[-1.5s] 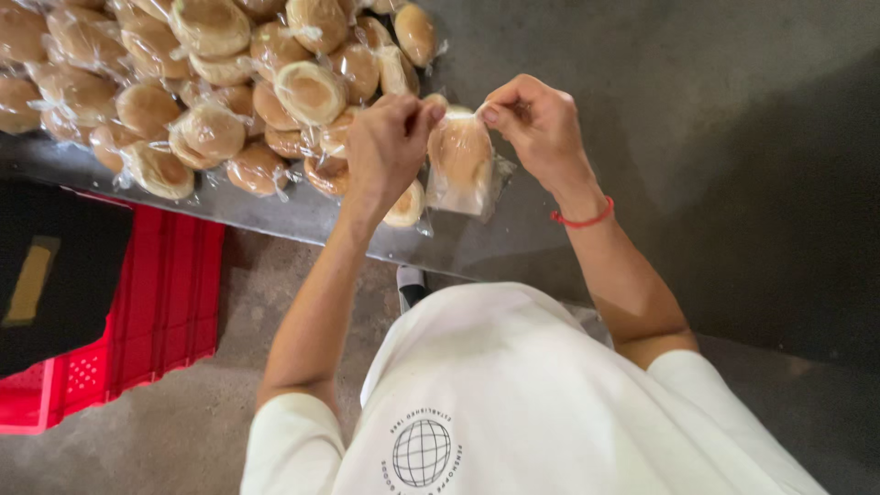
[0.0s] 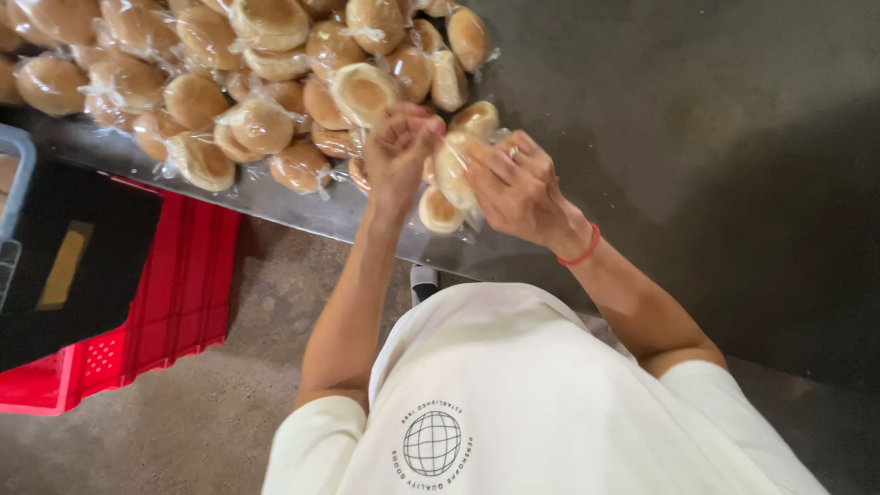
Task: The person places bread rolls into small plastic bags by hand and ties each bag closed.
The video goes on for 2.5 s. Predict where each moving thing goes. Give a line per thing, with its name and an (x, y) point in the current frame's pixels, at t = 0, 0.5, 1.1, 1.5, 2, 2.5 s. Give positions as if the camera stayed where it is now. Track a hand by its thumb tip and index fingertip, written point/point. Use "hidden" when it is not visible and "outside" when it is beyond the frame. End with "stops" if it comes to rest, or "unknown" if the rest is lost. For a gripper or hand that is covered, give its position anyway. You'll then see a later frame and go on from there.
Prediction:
bread roll in clear plastic bag: (459, 168) (379, 214) hidden hidden hidden hidden
stack of small clear plastic bags: (488, 178) (488, 178) (488, 178) (509, 157) (567, 231) (419, 237)
left hand: (432, 126)/(428, 119) (368, 196)/(366, 183) (320, 183)/(302, 174) (527, 167)/(498, 149) (534, 220)/(527, 204) (399, 204)/(399, 188)
right hand: (475, 173)/(472, 165) (376, 185)/(381, 181) (527, 173)/(572, 140) (526, 153)/(508, 157) (507, 229)/(508, 215) (553, 371)/(549, 367)

